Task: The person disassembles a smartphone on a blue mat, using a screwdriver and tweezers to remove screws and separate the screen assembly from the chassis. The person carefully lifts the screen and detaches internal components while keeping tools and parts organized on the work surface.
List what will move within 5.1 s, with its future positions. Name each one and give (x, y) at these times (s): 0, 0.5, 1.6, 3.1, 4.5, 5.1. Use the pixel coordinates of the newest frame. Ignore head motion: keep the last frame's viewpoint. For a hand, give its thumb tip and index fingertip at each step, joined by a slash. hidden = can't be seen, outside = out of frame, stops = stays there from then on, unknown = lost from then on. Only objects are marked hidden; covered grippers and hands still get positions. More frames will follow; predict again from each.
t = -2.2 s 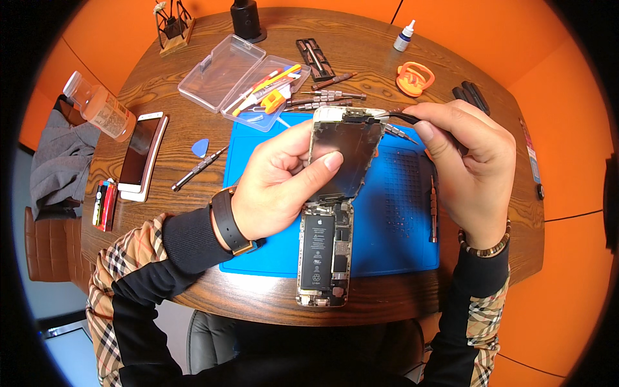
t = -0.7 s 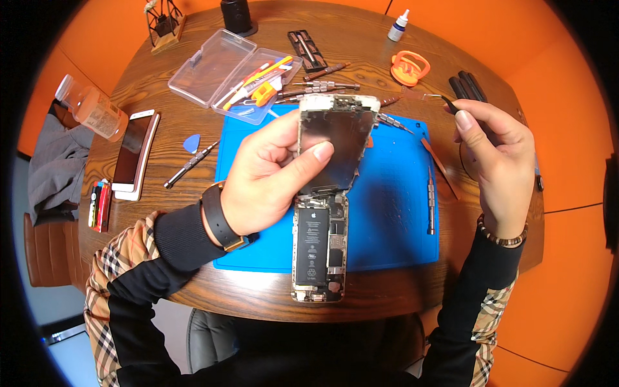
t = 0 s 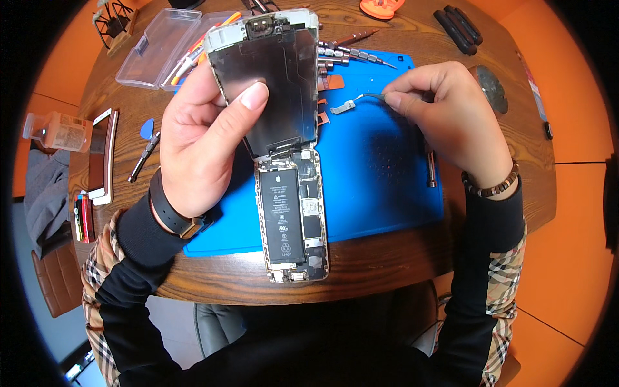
black curved tweezers: (401, 98) (388, 96) (403, 37) (365, 66) (425, 71) (432, 79)
left hand: (251, 98)/(266, 52) (248, 101)/(262, 53) (271, 92)/(297, 49) (275, 111)/(296, 65) (254, 103)/(267, 69) (261, 112)/(277, 75)
right hand: (390, 99)/(391, 103) (378, 95)/(379, 100) (402, 54)/(397, 13) (399, 97)/(368, 38) (424, 75)/(427, 66) (432, 80)/(437, 71)

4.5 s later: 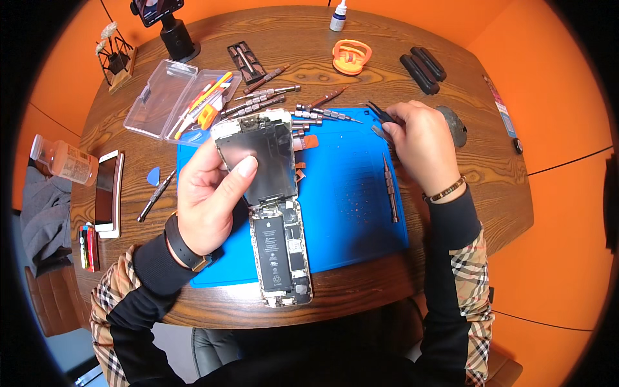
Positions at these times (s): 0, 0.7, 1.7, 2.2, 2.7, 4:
left hand: (248, 168)/(257, 139) (254, 175)/(264, 144) (257, 167)/(268, 141) (260, 163)/(271, 116) (259, 163)/(273, 122) (261, 166)/(276, 125)
right hand: (388, 124)/(391, 116) (397, 126)/(401, 117) (396, 106)/(402, 88) (291, 180)/(278, 137) (289, 182)/(273, 136) (289, 221)/(330, 187)

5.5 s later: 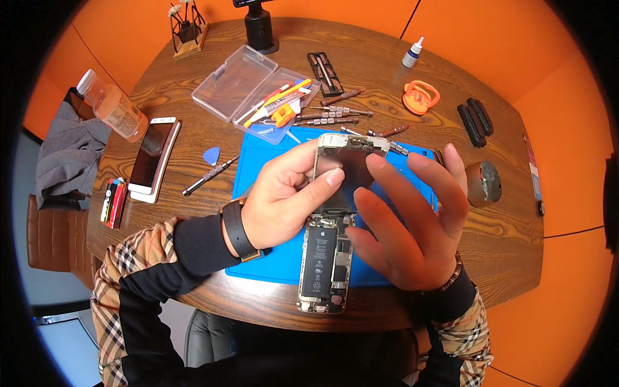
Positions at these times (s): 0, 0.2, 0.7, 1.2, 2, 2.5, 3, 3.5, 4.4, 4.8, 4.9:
flat metal pry spudger: (440, 191) (440, 191) (440, 191) (440, 191) (440, 191) (442, 194) (463, 183) (479, 192) (431, 184) (431, 181) (436, 179)
left hand: (335, 179)/(352, 146) (336, 179)/(354, 146) (337, 178)/(358, 149) (335, 179)/(358, 150) (317, 172)/(331, 144) (319, 175)/(333, 145) (333, 176)/(351, 146) (336, 174)/(357, 145) (335, 178)/(354, 147) stops
right hand: (367, 221)/(359, 195) (373, 213)/(361, 188) (334, 203)/(351, 140) (448, 156)/(453, 141) (448, 195)/(453, 190) (448, 196)/(452, 194) (462, 186)/(467, 192) (494, 189)/(499, 151) (424, 185)/(430, 168) (434, 176)/(433, 164) (437, 174)/(435, 162)

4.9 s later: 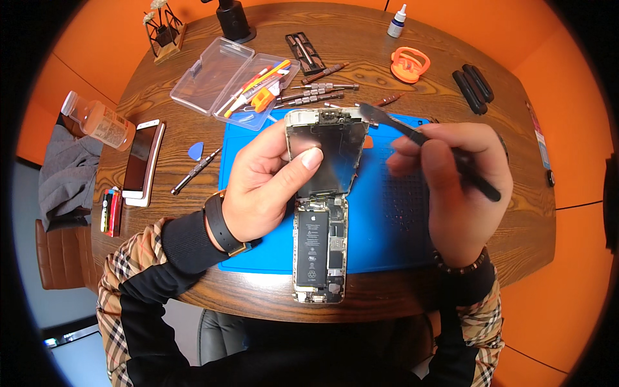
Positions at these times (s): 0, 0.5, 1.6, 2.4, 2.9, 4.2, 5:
flat metal pry spudger: (427, 146) (429, 157) (419, 164) (460, 152) (410, 193) (356, 191) (393, 160)
left hand: (316, 157)/(335, 124) (315, 160)/(335, 126) (315, 159)/(334, 124) (314, 158)/(337, 123) (313, 159)/(330, 122) (323, 163)/(345, 134) (329, 161)/(350, 134)
right hand: (429, 141)/(426, 127) (426, 158)/(429, 139) (418, 164)/(423, 146) (442, 153)/(450, 138) (393, 190)/(396, 173) (360, 220)/(341, 189) (390, 169)/(388, 146)

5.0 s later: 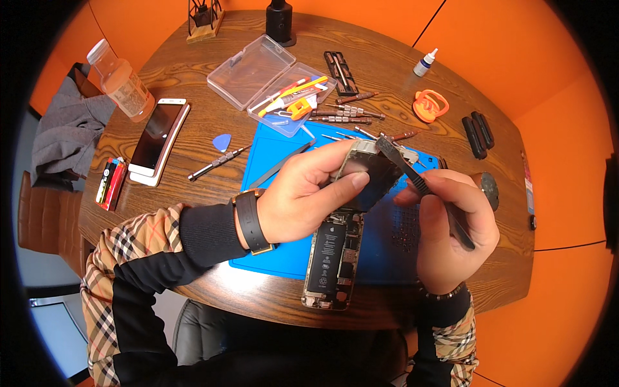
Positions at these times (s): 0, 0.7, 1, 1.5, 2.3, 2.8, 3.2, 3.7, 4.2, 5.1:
flat metal pry spudger: (426, 191) (422, 183) (426, 183) (432, 184) (423, 182) (431, 181) (450, 186) (432, 189) (461, 184) (386, 212)
left hand: (363, 180)/(384, 160) (363, 180)/(384, 161) (361, 183)/(383, 162) (362, 183)/(381, 164) (362, 184)/(385, 164) (363, 185)/(386, 162) (360, 185)/(380, 169) (363, 187)/(384, 158) (359, 184)/(381, 156) (354, 167)/(370, 127)
right hand: (421, 197)/(424, 179) (416, 193)/(419, 175) (423, 192)/(425, 174) (433, 194)/(436, 176) (420, 192)/(421, 173) (429, 190)/(429, 170) (451, 198)/(457, 178) (428, 197)/(432, 179) (454, 206)/(457, 178) (386, 244)/(384, 205)

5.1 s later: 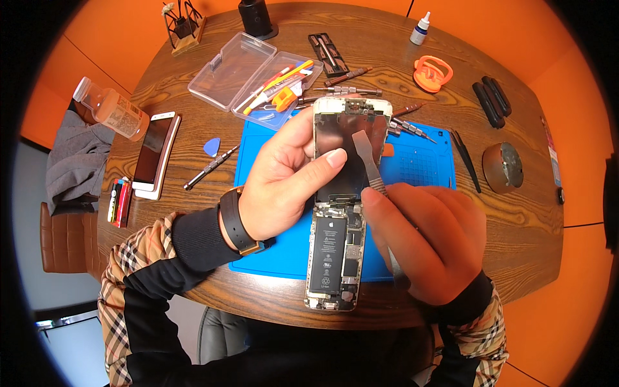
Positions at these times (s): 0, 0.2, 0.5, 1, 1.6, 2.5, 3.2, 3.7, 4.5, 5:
flat metal pry spudger: (381, 200) (378, 199) (379, 202) (365, 179) (366, 175) (371, 169) stops
right hand: (387, 238)/(373, 193) (385, 234)/(371, 191) (384, 232)/(369, 197) (369, 212)/(356, 166) (374, 198)/(362, 165) (381, 204)/(370, 161) (384, 196)/(368, 158) (386, 199)/(371, 161) stops

